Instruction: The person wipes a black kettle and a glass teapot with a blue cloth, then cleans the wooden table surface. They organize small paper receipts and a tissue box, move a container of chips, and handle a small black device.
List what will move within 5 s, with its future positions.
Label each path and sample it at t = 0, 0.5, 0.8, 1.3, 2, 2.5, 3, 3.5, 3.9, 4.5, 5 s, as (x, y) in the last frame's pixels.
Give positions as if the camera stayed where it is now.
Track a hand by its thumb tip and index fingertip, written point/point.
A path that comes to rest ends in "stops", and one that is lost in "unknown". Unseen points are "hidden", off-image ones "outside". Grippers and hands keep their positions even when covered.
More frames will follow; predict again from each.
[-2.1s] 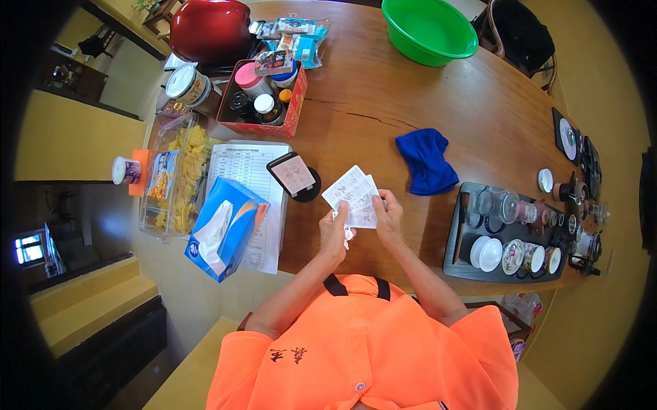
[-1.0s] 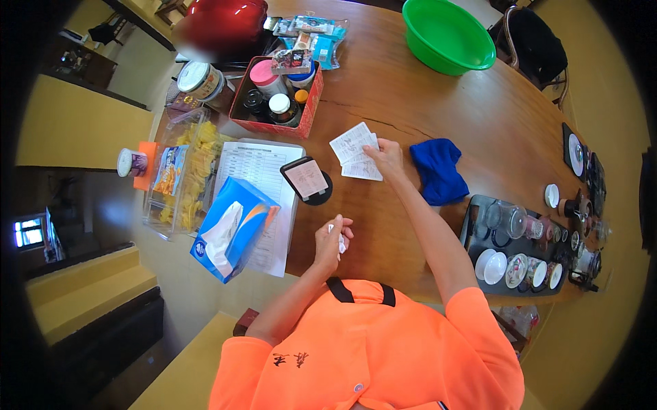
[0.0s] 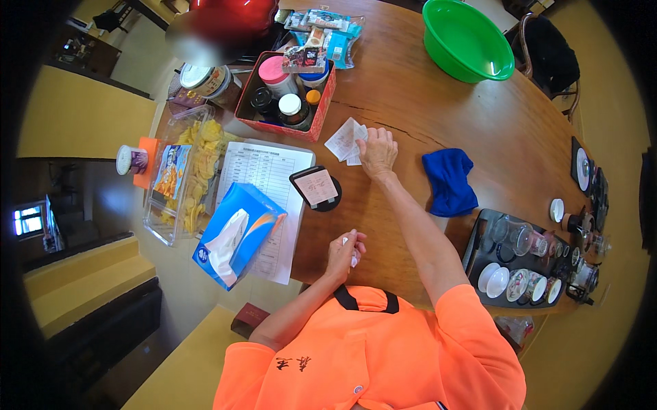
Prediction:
blue cloth: (450, 181) (450, 181) (450, 181) (450, 181) (450, 181) (378, 248) (435, 242) (400, 271) (392, 261) (393, 261) (363, 251)
crumpled white tissue: (353, 256) (353, 257) (353, 257) (354, 257) (351, 257) (338, 275) (345, 287) (325, 303) (274, 310) hidden hidden
left hand: (353, 230)/(364, 239) (353, 231)/(364, 239) (353, 231)/(363, 240) (354, 230)/(365, 239) (353, 234)/(363, 242) (345, 253)/(354, 259) (358, 271)/(363, 275) (335, 293)/(341, 292) (271, 296)/(275, 291) (247, 279)/(203, 237) (236, 271)/(201, 242)
right hand: (358, 140)/(368, 134) (360, 139)/(368, 128) (358, 141)/(366, 128) (360, 138)/(367, 124) (418, 154)/(431, 137) (367, 260)/(365, 243) (423, 244)/(441, 231) (388, 272)/(396, 256) (382, 262)/(385, 246) (387, 262)/(393, 246) (359, 256)/(357, 239)

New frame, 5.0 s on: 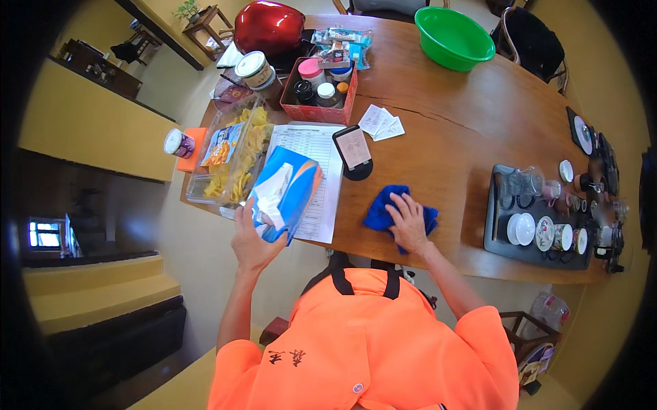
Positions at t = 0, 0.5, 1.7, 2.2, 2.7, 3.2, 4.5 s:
blue cloth: (398, 214) (446, 184) (445, 184) (425, 197) (410, 198) (424, 206) (431, 208)
blue tissue box: (284, 194) (371, 241) (289, 164) stops
black stand with pink slip: (353, 151) (353, 151) (353, 151) (353, 151) (353, 151) (353, 151) (371, 158)
crumpled white tissue: hidden hidden hidden (286, 252) (346, 261) (371, 198) (376, 191)
left hand: (281, 233)/(251, 199) (362, 291)/(328, 255) (303, 200)/(264, 179) (294, 234)/(277, 225) (354, 247)/(351, 241) (373, 182)/(353, 172) (366, 173)/(373, 175)
right hand: (394, 227)/(391, 207) (437, 189)/(441, 170) (437, 190)/(441, 170) (416, 207)/(417, 187) (394, 204)/(392, 182) (411, 215)/(410, 200) (418, 218)/(419, 205)

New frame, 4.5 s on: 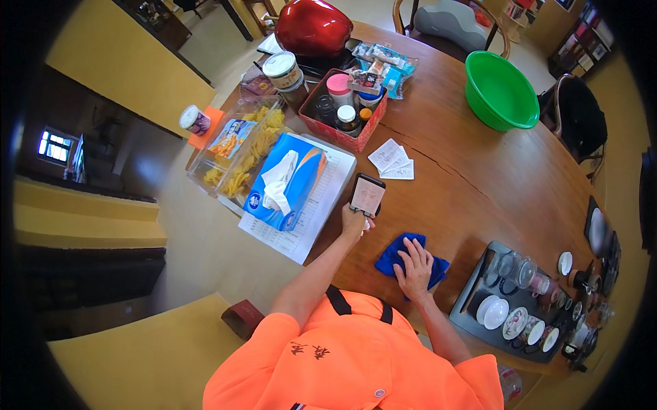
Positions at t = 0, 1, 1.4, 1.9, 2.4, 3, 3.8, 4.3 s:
blue cloth: (411, 262) (353, 236) (435, 232) (437, 255) (435, 257) (443, 244) (397, 275) (396, 273)
black stand with pink slip: (368, 196) (313, 288) (328, 272) (358, 204) (359, 194) (362, 199) stops
crumpled white tissue: (366, 224) (317, 308) (330, 293) (366, 232) (381, 223) (351, 285) (269, 272) (246, 258)
left hand: (363, 204)/(370, 208) (326, 284)/(324, 268) (337, 270)/(335, 253) (359, 210)/(367, 212) (378, 204)/(360, 194) (366, 275)/(368, 268) (277, 273)/(281, 271) (255, 260)/(258, 261)
right hand: (397, 265)/(402, 253) (343, 249)/(338, 234) (425, 237)/(429, 219) (425, 259)/(437, 244) (424, 260)/(436, 244) (431, 246)/(440, 229) (390, 282)/(391, 263) (392, 280)/(394, 259)

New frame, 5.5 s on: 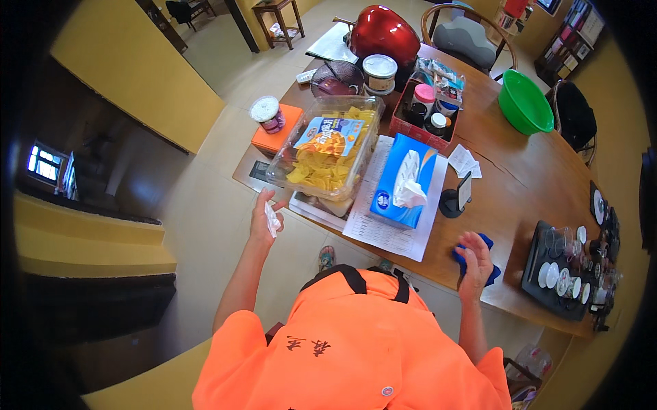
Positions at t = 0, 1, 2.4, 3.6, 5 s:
blue cloth: (476, 258) (476, 258) (476, 258) (424, 284) (467, 266)
clear container of chips: (328, 146) (333, 132) (206, 106) (208, 95) (282, 115)
crumpled white tissue: (272, 218) (278, 195) hidden hidden hidden
left hand: (264, 190)/(275, 192) (285, 169)/(297, 157) (149, 155)/(174, 139) (153, 127)/(163, 125) (183, 132)/(222, 123)
right hand: (467, 252)/(471, 235) (352, 191)/(373, 167) (461, 249)/(481, 230) (424, 280)/(435, 267) (470, 261)/(484, 258)

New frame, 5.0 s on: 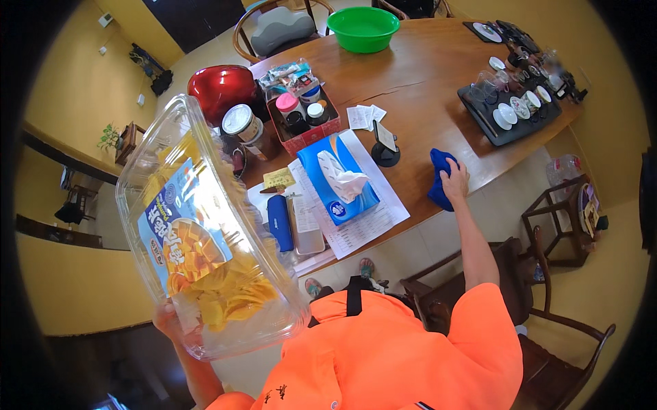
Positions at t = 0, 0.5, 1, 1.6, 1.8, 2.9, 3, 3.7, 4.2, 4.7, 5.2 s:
clear container of chips: (208, 231) (284, 200) (394, 205) (385, 190) (409, 176) (373, 63) (364, 65) (353, 73) stops
crumpled white tissue: hidden hidden hidden (317, 244) (306, 252) (314, 275) (320, 277) (348, 264) (348, 257) (352, 261) (362, 245)
left hand: (162, 312)/(178, 280) (231, 286)/(233, 262) (345, 227)/(348, 204) (313, 203)/(340, 204) (303, 219)/(329, 221) (305, 247)/(328, 249) (307, 250)/(332, 251) (331, 244)/(354, 243) (332, 238)/(355, 239) (337, 242)/(358, 243) (354, 227)/(368, 227)
right hand: (441, 174)/(448, 160) (425, 198)/(397, 171) (453, 254)/(447, 208) (470, 263)/(459, 219) (478, 249)/(478, 205) (410, 73)/(401, 73) (399, 72)/(390, 71) (381, 75)/(375, 76) (383, 75)/(375, 75) (383, 76)/(375, 77) (382, 79)/(380, 82)

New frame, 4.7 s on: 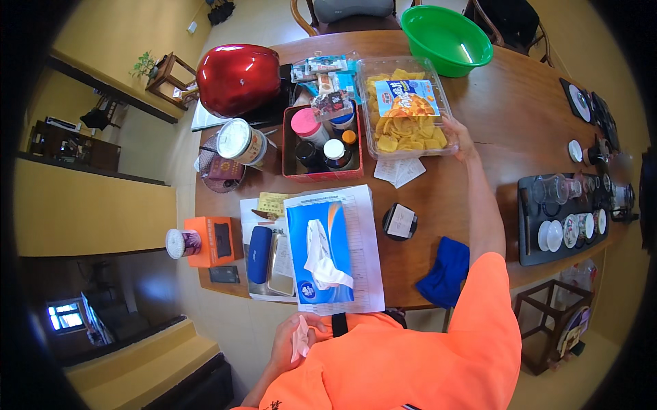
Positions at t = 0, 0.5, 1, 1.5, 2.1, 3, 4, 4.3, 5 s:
small paper receipts: (399, 171) (399, 171) (399, 171) (389, 168) (404, 168) (437, 190) (455, 204) (393, 286) (320, 316)
crumpled white tissue: (301, 337) (311, 337) (317, 338) (299, 343) (285, 343) (304, 342) (302, 338) (330, 319) (309, 306)
left hand: (295, 317)/(317, 320) (312, 318)/(328, 319) (320, 319)/(337, 321) (300, 324)/(317, 325) (282, 323)/(302, 325) (308, 323)/(325, 327) (313, 322)/(326, 321) (344, 310)/(354, 309) (326, 307)/(330, 299)
right hand: (444, 118)/(435, 112) (443, 117)/(439, 117) (427, 168)/(440, 168) (394, 164)/(424, 157) (413, 165)/(424, 163) (444, 185)/(442, 166) (454, 196)/(460, 177) (403, 267)/(406, 234) (353, 314)/(355, 293)

